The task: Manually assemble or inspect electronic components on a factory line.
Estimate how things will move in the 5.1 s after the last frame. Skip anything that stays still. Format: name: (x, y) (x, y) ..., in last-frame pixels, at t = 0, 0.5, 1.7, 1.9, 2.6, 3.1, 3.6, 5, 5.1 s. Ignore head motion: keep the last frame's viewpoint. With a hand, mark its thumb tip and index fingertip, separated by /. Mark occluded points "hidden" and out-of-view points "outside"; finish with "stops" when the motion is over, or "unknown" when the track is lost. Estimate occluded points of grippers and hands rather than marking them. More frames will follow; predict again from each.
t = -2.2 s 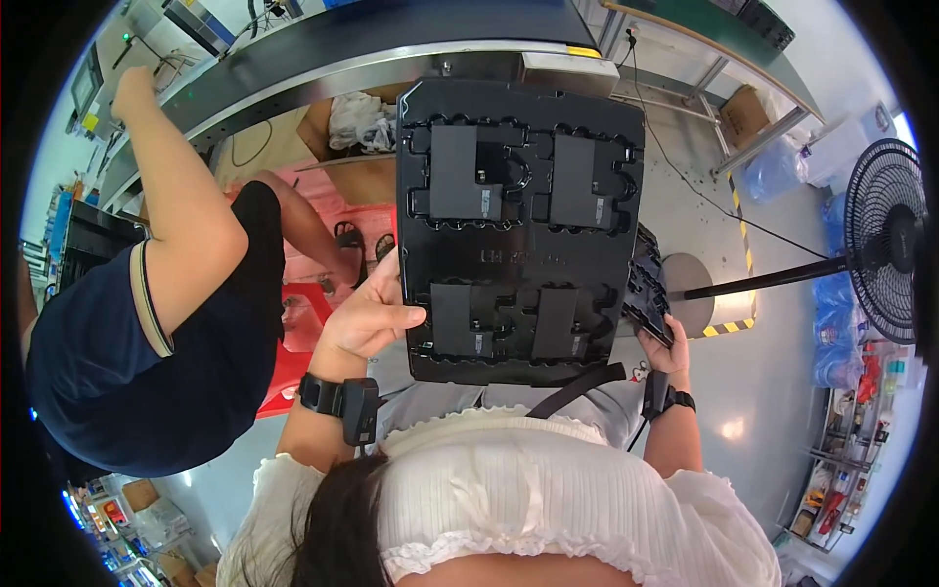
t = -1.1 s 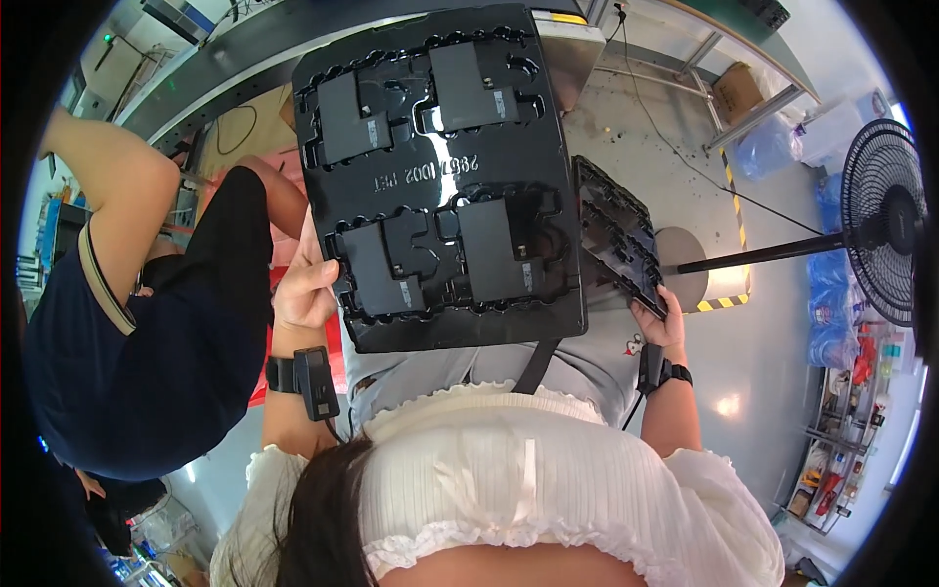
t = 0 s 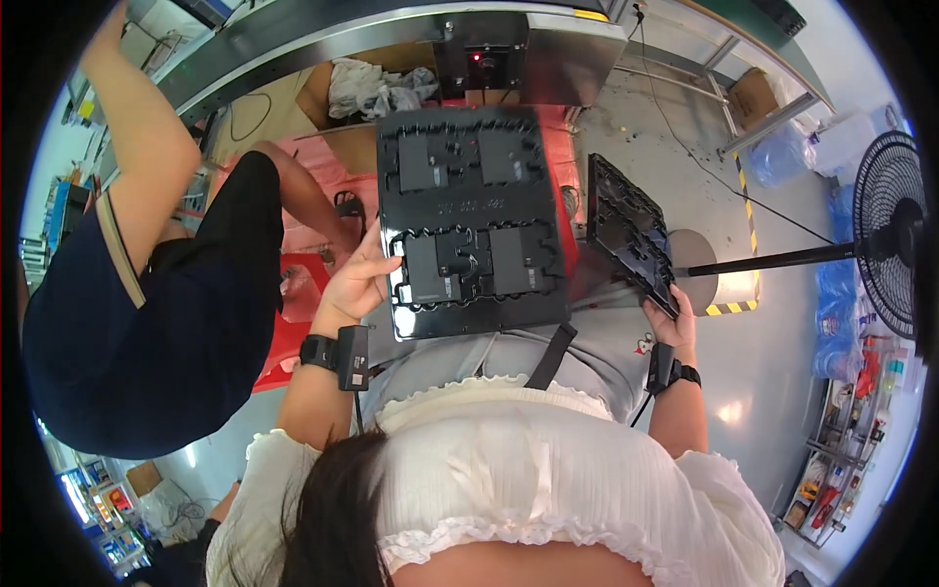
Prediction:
black molded plastic tray: (632, 232) (632, 232) (497, 224) (498, 225) (494, 216) stops
left hand: (399, 261)/(402, 208) (429, 238)/(419, 239) (425, 253)/(419, 270) (428, 259)/(417, 271) (388, 236)/(391, 246) (617, 290)/(596, 309) (614, 259)/(593, 305) (597, 229)/(601, 283) (609, 227)/(611, 282)
right hand: (675, 287)/(667, 280) (672, 290)/(662, 282) (528, 286)/(550, 308) (528, 283)/(553, 313) (641, 234)/(610, 237) (696, 112)/(649, 108) (600, 120)/(615, 111) (609, 147)/(627, 153) (617, 153)/(616, 165)

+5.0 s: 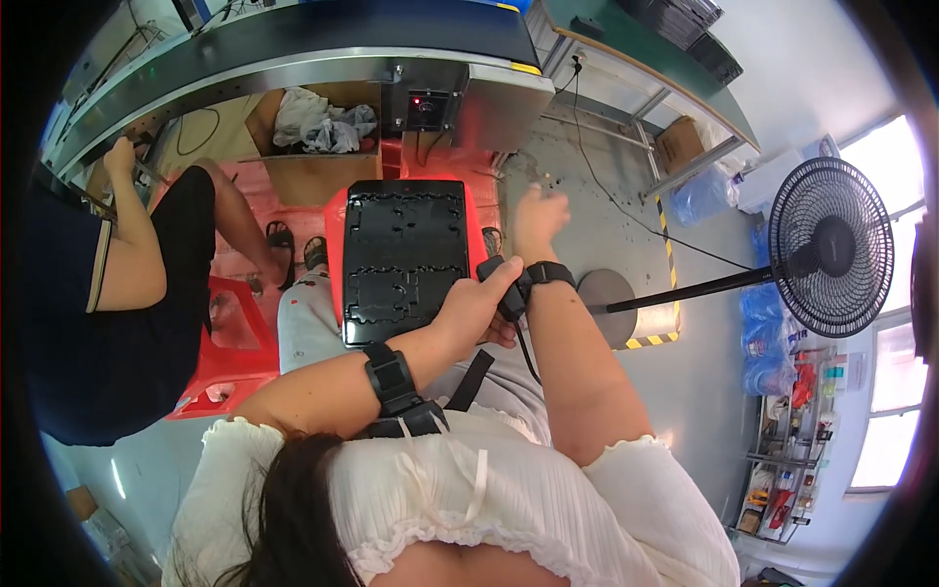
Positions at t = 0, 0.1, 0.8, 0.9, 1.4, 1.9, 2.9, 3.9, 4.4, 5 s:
left hand: (514, 260)/(517, 309) (525, 257)/(526, 308) (349, 110)/(371, 124) (351, 110)/(371, 124) (396, 172)/(385, 179) (376, 140)/(385, 147) (304, 91)/(340, 90) (324, 161)/(325, 171) (332, 106)/(336, 105) (316, 124)/(323, 123)
right hand: (530, 189)/(547, 196) (538, 195)/(536, 207) (372, 266)/(355, 304) (342, 287)/(350, 312) (352, 270)/(366, 312) (352, 252)/(359, 305) (361, 235)/(357, 280) (525, 238)/(488, 263) (380, 238)/(368, 296) (379, 249)/(373, 317)

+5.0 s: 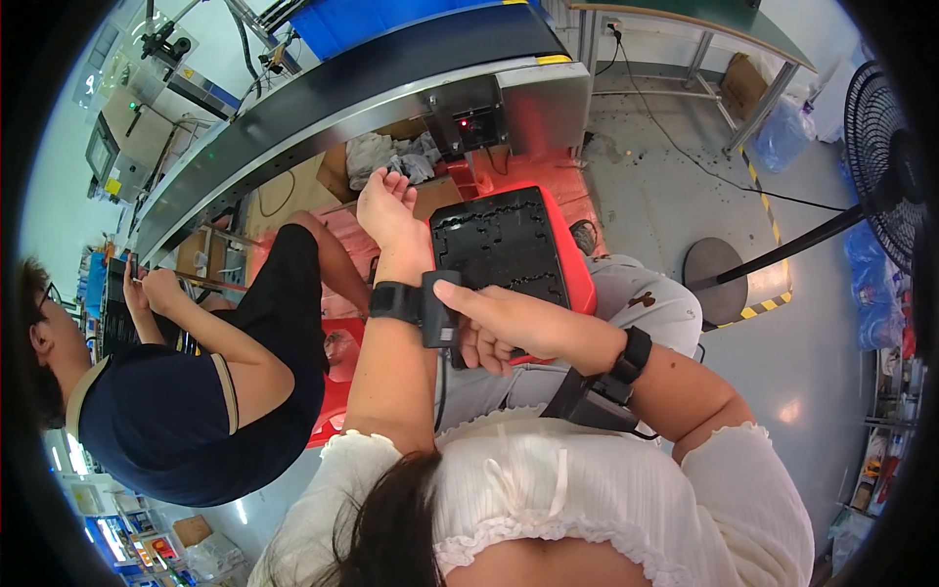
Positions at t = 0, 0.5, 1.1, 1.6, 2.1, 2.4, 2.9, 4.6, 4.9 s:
left hand: (374, 173)/(381, 170) (391, 292)/(402, 295) (407, 335)/(413, 338) (406, 329)/(415, 331) (457, 311)/(453, 297) (477, 328)/(436, 306) (463, 329)/(450, 346) (471, 342)/(460, 365) (473, 340)/(461, 363)
right hand: (452, 282)/(463, 342) (709, 272)/(687, 274) (687, 265)/(681, 271) (709, 264)/(695, 266) (706, 273)/(691, 275) (704, 273)/(690, 276) (701, 272)/(686, 273) stops

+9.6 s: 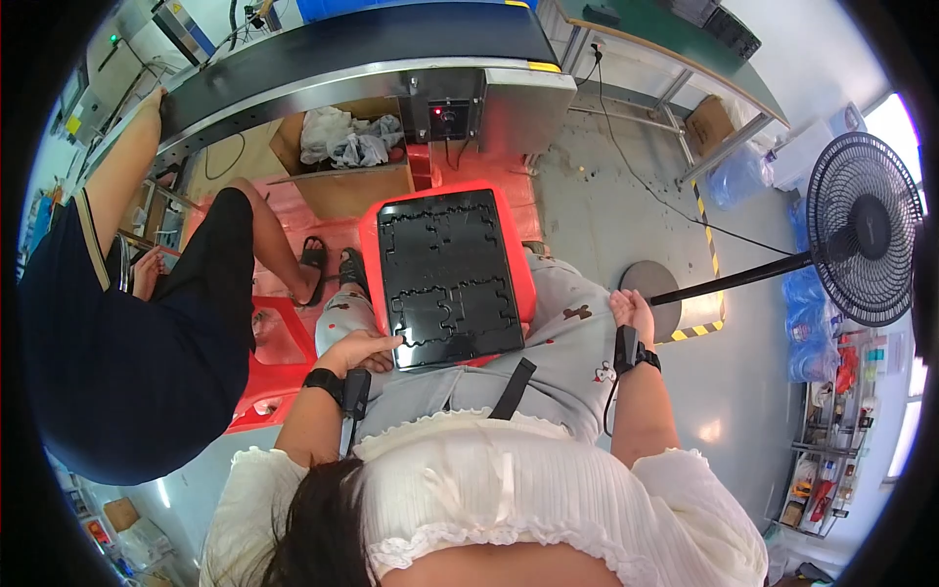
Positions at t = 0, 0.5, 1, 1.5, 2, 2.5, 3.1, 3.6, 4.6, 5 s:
left hand: (399, 337)/(392, 356) (399, 337)/(392, 355) (414, 343)/(404, 358) (411, 340)/(402, 360) (344, 295)/(345, 303) (337, 259)/(337, 267) (349, 269)/(334, 275) (346, 268)/(330, 278) (343, 271)/(333, 277) (343, 275)/(334, 285)
right hand: (635, 291)/(625, 292) (633, 288)/(623, 289) (592, 277)/(583, 286) (512, 304)/(526, 286) (506, 305)/(519, 282) (507, 314)/(522, 291) (489, 274)/(511, 239) (492, 279)/(511, 246) (490, 270)/(508, 239) (430, 87)/(452, 98)

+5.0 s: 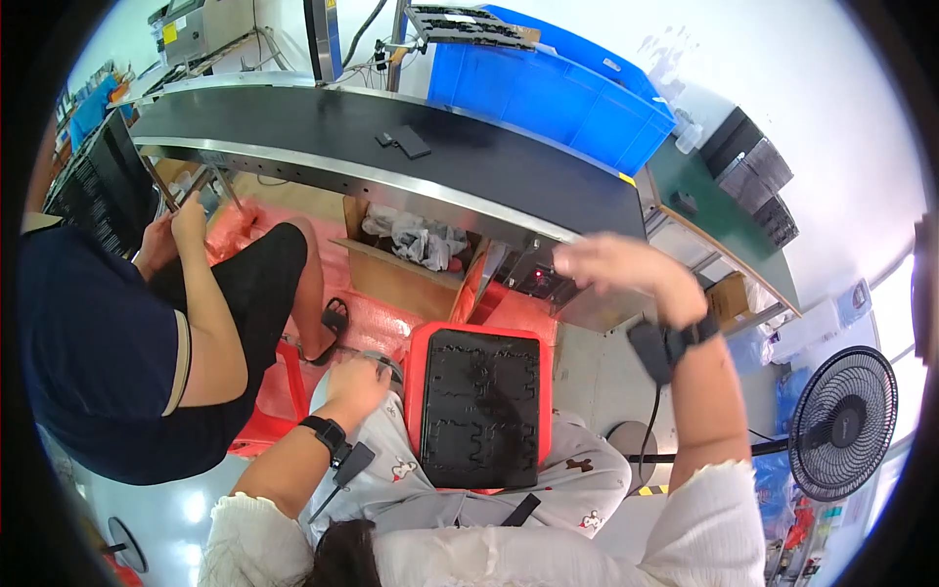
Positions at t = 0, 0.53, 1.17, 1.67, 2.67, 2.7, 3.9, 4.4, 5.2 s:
flat black electronic component: (408, 141) (472, 150) (440, 343) (449, 371) (500, 406) stops
left hand: (387, 373)/(372, 375) (388, 370)/(375, 372) (390, 365)/(376, 367) (390, 364)/(376, 365) (469, 557)/(504, 553) outside outside outside outside
right hand: (560, 265)/(562, 269) (482, 163)/(506, 149) (471, 332)/(470, 317) (477, 380)/(470, 351) (506, 422)/(506, 390) (511, 422)/(514, 390) (806, 498)/(823, 481) (796, 484)/(816, 466) (807, 497)/(826, 476)

